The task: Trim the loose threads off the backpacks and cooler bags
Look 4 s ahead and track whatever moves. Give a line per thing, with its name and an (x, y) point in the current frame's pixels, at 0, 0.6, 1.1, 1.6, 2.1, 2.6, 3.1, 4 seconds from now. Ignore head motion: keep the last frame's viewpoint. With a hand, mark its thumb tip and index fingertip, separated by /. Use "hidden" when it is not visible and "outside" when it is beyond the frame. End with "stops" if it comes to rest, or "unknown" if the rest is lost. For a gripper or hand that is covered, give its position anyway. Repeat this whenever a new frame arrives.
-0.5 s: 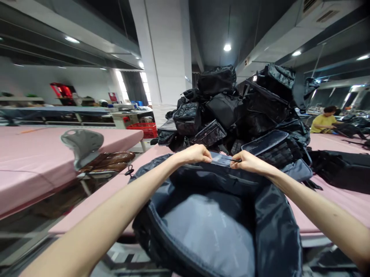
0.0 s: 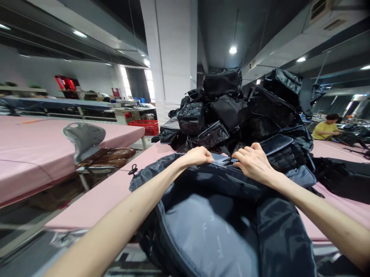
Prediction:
black backpack with gray lining: (223, 222) (224, 222) (224, 225) (225, 227) (230, 233) (239, 237) (242, 238) (240, 207)
small black thread snips: (229, 162) (229, 163) (238, 165) (252, 162) (255, 170) (254, 171) (253, 177) (240, 151)
left hand: (212, 161)/(210, 164) (212, 162)/(211, 164) (228, 176)/(224, 168) (226, 166)/(225, 172) (247, 190)/(244, 191) (241, 223)/(236, 224) (151, 232)/(150, 238) (184, 175)/(183, 181)
right hand: (233, 163)/(235, 160) (232, 164)/(232, 162) (242, 166)/(241, 162) (250, 166)/(248, 162) (250, 174)/(249, 170) (248, 175)/(249, 176) (250, 180)/(248, 177) (238, 153)/(238, 150)

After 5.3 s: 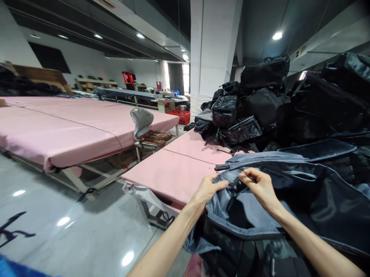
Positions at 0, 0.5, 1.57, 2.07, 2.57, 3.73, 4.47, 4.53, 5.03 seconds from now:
small black thread snips: (247, 176) (247, 180) (248, 180) (238, 190) (236, 190) (239, 193) (237, 193) (237, 192) (242, 195)
left hand: (230, 182)/(230, 175) (231, 191)/(232, 178) (234, 184)/(230, 179) unknown
right hand: (239, 175)/(241, 180) (240, 179)/(241, 183) (241, 182)/(240, 179) (243, 195)/(243, 193) (240, 195)/(241, 195) (244, 196)/(243, 196) (243, 195)/(242, 198) (243, 195)/(243, 197) (251, 197)/(249, 197)

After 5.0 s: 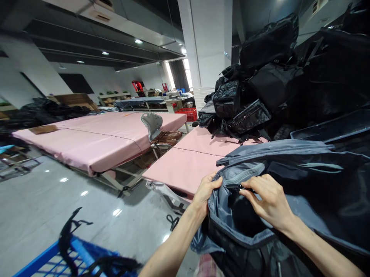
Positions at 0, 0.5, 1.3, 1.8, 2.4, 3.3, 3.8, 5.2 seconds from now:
black backpack with gray lining: (286, 209) (285, 208) (285, 213) (291, 217) (292, 219) (292, 218) (296, 220) (297, 220)
small black thread snips: (236, 187) (235, 186) (243, 178) (244, 180) (242, 180) (242, 180) (239, 191) (248, 176)
left hand: (228, 179)/(227, 173) (227, 179)/(226, 174) (229, 192)/(228, 173) (230, 197)/(231, 178) (232, 195)/(232, 178) (229, 190)/(231, 181) (229, 179)/(229, 181) (228, 180)/(231, 182)
right hand: (244, 189)/(243, 189) (244, 188)/(242, 189) (247, 179)/(245, 181) (247, 182)/(246, 183) (245, 183)/(245, 183) (244, 183)/(244, 183) (238, 195)/(238, 191) (247, 182)/(247, 177)

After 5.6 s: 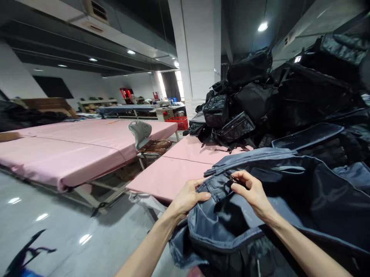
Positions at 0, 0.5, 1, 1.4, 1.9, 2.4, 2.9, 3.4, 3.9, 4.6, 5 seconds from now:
black backpack with gray lining: (272, 215) (258, 202) (258, 201) (253, 206) (250, 207) (250, 206) (252, 204) (253, 204) (254, 203) (252, 208) (255, 210)
small black thread snips: (234, 179) (271, 151) (270, 148) (266, 152) (240, 155) (239, 156) (250, 153) (251, 152) (253, 158) (265, 186) (270, 191)
left hand: (215, 196)/(219, 180) (203, 162)/(211, 157) (225, 156)/(223, 160) (233, 162)/(234, 163) (231, 160)/(235, 161) (231, 160)/(235, 161) (238, 158)/(234, 162) (236, 159)/(233, 162) (236, 159)/(234, 162) (236, 180)/(239, 180) (248, 173)/(246, 178)
right hand: (233, 184)/(233, 178) (268, 153)/(264, 150) (266, 157)/(273, 160) (264, 160)/(261, 154) (244, 155)/(244, 155) (243, 156)/(242, 157) (254, 154)/(253, 152) (257, 153)/(254, 151) (259, 155)/(258, 156) (266, 178)/(262, 181) (270, 179)/(268, 186)

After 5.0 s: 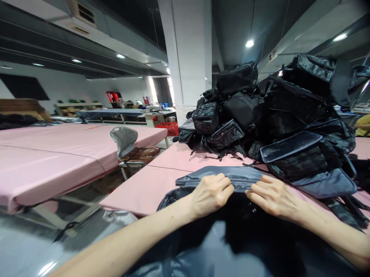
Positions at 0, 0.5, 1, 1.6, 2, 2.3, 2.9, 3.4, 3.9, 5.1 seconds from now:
black backpack with gray lining: (237, 231) (239, 227) (238, 229) (236, 228) (227, 229) (228, 229) (237, 227) (186, 191) (193, 182) (223, 197)
small black thread snips: (253, 207) (261, 185) (253, 182) (245, 181) (240, 183) (242, 181) (260, 166) (319, 169) (231, 172) (282, 160)
left hand: (231, 188)/(229, 192) (234, 182)/(234, 187) (232, 184)/(233, 189) (224, 183)/(227, 187) (212, 170)/(212, 181) (206, 178)/(207, 182) (227, 197)/(224, 193) (173, 147)/(167, 153) (178, 173)/(173, 179) (206, 164)/(205, 167)
right hand: (252, 193)/(252, 201) (259, 183)/(254, 174) (256, 181)/(258, 181) (248, 181)/(250, 181) (241, 184)/(244, 184) (242, 181)/(244, 180) (260, 172)/(259, 166) (300, 166)/(297, 161) (231, 169)/(222, 156) (271, 168)/(273, 156)

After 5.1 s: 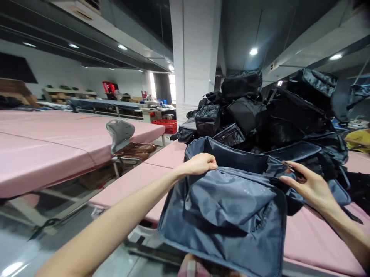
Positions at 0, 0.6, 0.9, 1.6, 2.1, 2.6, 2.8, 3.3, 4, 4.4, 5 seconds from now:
small black thread snips: (292, 169) (236, 174) (236, 175) (244, 179) (243, 176) (246, 178) (236, 178) (234, 180) (227, 178) (227, 178) (240, 167)
left hand: (215, 167)/(214, 170) (213, 169)/(212, 172) (213, 169)/(212, 173) (221, 175)/(218, 175) (229, 176)/(229, 178) (220, 171)/(220, 171) (216, 169)/(216, 170) (216, 173)/(216, 173) (215, 174)/(214, 176) stops
right hand: (281, 176)/(282, 164) (246, 173)/(242, 171) (246, 174)/(241, 172) (252, 178)/(250, 175) (253, 177)/(247, 174) (251, 178)/(251, 176) (242, 179)/(241, 176) (240, 181)/(239, 179) (232, 180)/(232, 178) (232, 179)/(232, 179) (245, 171)/(245, 169)

